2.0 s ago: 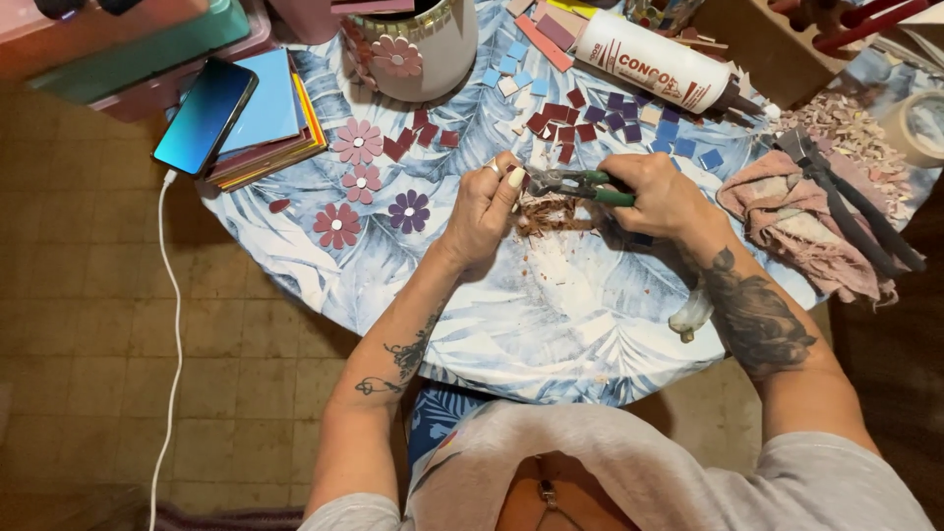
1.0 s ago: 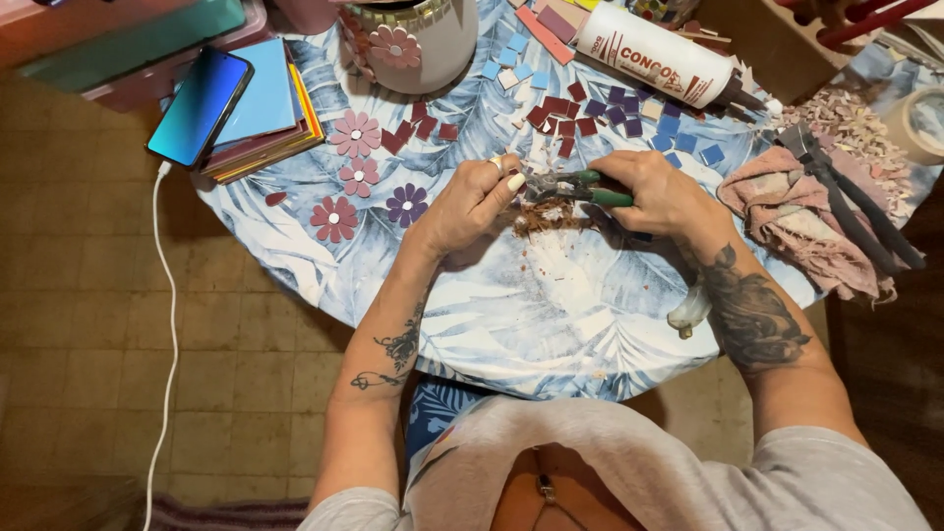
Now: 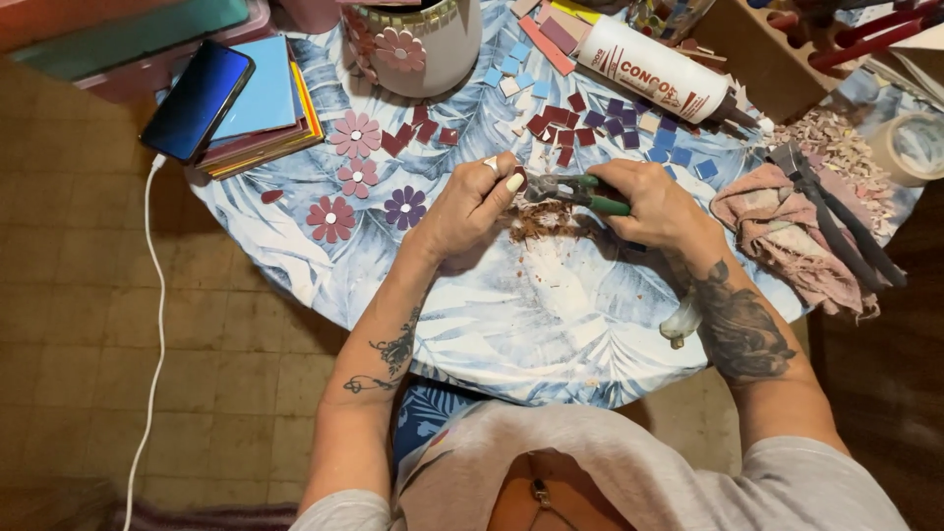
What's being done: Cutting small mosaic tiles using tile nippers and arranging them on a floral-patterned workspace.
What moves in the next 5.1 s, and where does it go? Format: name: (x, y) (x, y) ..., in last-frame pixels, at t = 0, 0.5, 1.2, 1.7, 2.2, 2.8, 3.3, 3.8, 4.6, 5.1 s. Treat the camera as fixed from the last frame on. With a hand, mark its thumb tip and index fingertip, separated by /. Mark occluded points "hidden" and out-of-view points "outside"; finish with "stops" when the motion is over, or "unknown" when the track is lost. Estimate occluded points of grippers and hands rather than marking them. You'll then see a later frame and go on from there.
green-handled tile nippers: (577, 190) (576, 193) (578, 189) (579, 187) (581, 188) (584, 183) (700, 84) (693, 84) (673, 94) (614, 152)
maroon petal-shaped tile: (519, 174) (520, 178) (521, 169) (526, 164) (531, 164) (523, 163) (497, 159) (508, 155) (507, 152) (517, 152)
left hand: (516, 177)/(504, 199) (516, 181)/(506, 201) (519, 178)/(509, 195) (517, 171)/(518, 195) (517, 170)/(521, 197) (520, 170)/(520, 197) (510, 170)/(502, 141) (515, 177)/(513, 134) (509, 169)/(513, 140) (507, 162)/(511, 147)
right hand: (600, 207)/(587, 178) (596, 209)/(586, 181) (599, 202)/(592, 183) (601, 203)/(593, 177) (600, 199)/(593, 181) (607, 194)/(601, 181) (659, 128)/(636, 125) (650, 124)/(636, 119) (633, 141)/(620, 131) (613, 185)/(605, 154)

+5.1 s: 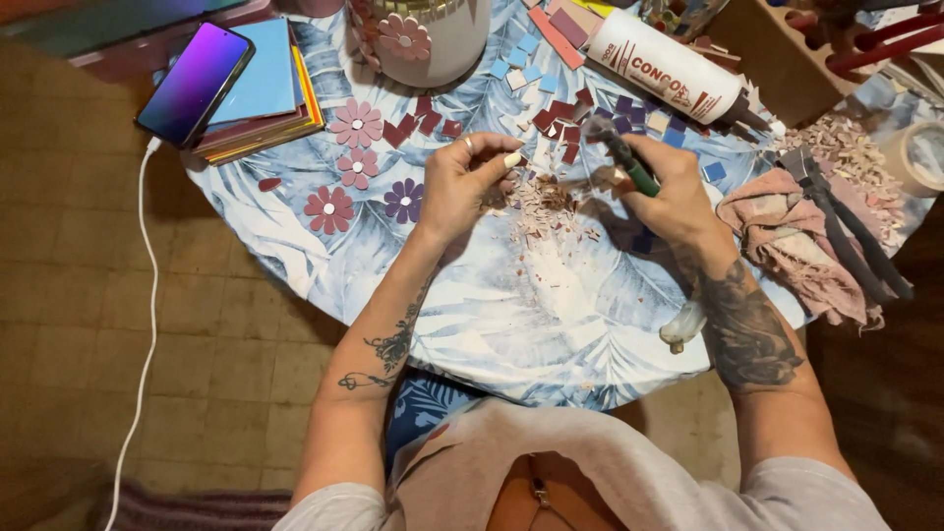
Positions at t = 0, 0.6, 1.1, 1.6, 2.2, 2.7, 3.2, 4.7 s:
green-handled tile nippers: (621, 153) (637, 143) (653, 171) (639, 150) (628, 156) (727, 62) (645, 58) (656, 138)
maroon petal-shaped tile: (521, 153) (415, 164) (277, 199) (259, 198) (260, 195) (302, 221) stops
maroon square tile: (451, 128) (451, 128) (451, 128) (451, 128) (451, 128) (451, 128) (451, 128) (560, 142)
left hand: (511, 160)/(515, 145) (418, 171)/(416, 158) (281, 203)/(274, 198) (266, 211)/(252, 212) (268, 212)/(247, 206) (468, 281)/(470, 278) (470, 158)/(479, 148) (555, 148)/(556, 118)
right hand: (618, 187)/(611, 155) (626, 173)/(625, 147) (633, 192)/(646, 186) (614, 177)/(633, 169) (606, 176)/(620, 164) (647, 165)/(648, 144) (616, 112)/(594, 117) (634, 189)/(645, 175)

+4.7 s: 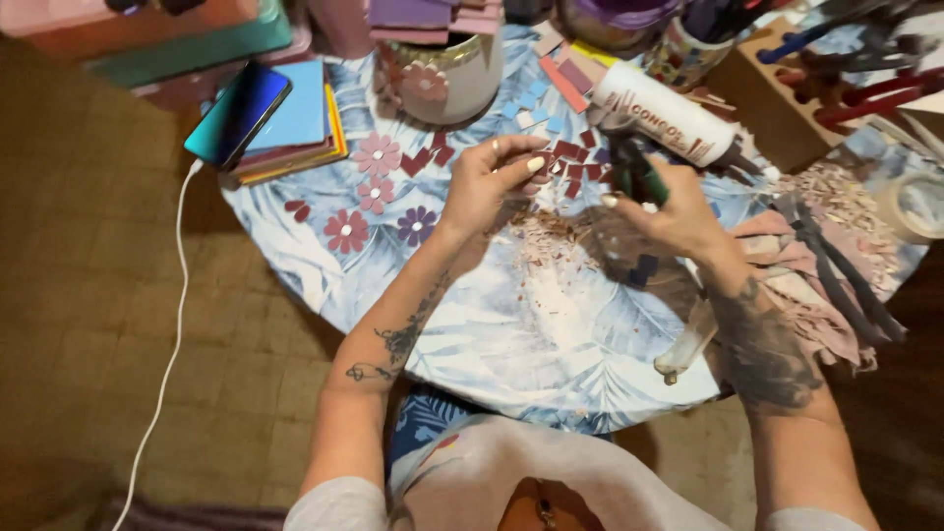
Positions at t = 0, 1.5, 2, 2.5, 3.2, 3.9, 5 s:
green-handled tile nippers: (630, 159) (584, 203) stops
maroon square tile: (541, 159) (536, 183) (542, 187) (544, 192) (548, 193) (545, 193) (537, 192)
left hand: (535, 163)/(538, 138) (535, 186)/(535, 172) (540, 191)/(541, 175) (541, 192)/(542, 177) (538, 194)/(541, 180) stops
right hand: (610, 205)/(621, 192) (612, 225)/(610, 195) (609, 219)/(613, 203) (610, 214)/(628, 213) (609, 218)/(616, 196) stops

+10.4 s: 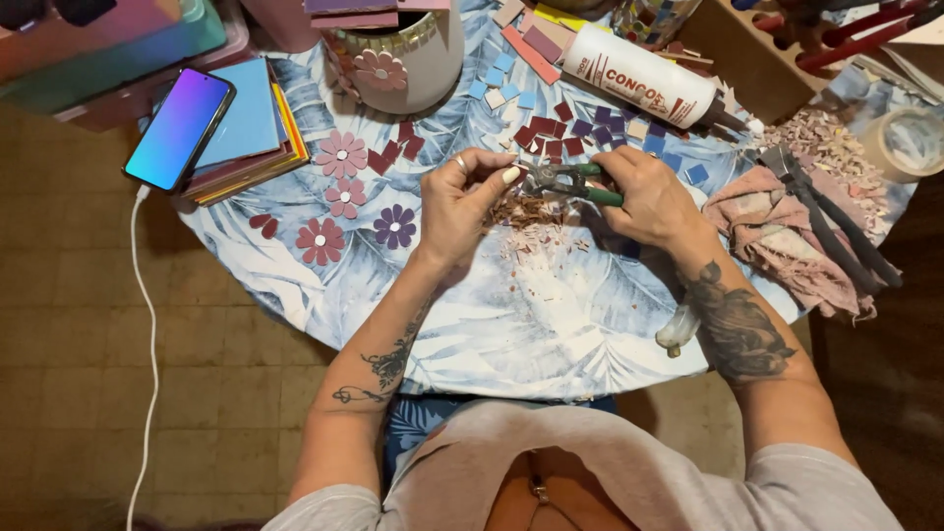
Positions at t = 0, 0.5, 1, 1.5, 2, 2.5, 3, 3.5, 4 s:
left hand: (514, 177)/(515, 159) (513, 173)/(516, 161) (513, 178)/(517, 165) (515, 182)/(522, 165) (513, 189)/(519, 182) (512, 178)/(506, 195) (511, 178)/(507, 198) stops
right hand: (594, 186)/(594, 164) (593, 188)/(592, 172) (595, 188)/(596, 165) (598, 191)/(605, 176) (591, 198)/(593, 173) (597, 203)/(594, 182) (595, 201)/(592, 177) (589, 199)/(601, 193) (590, 203)/(591, 178)

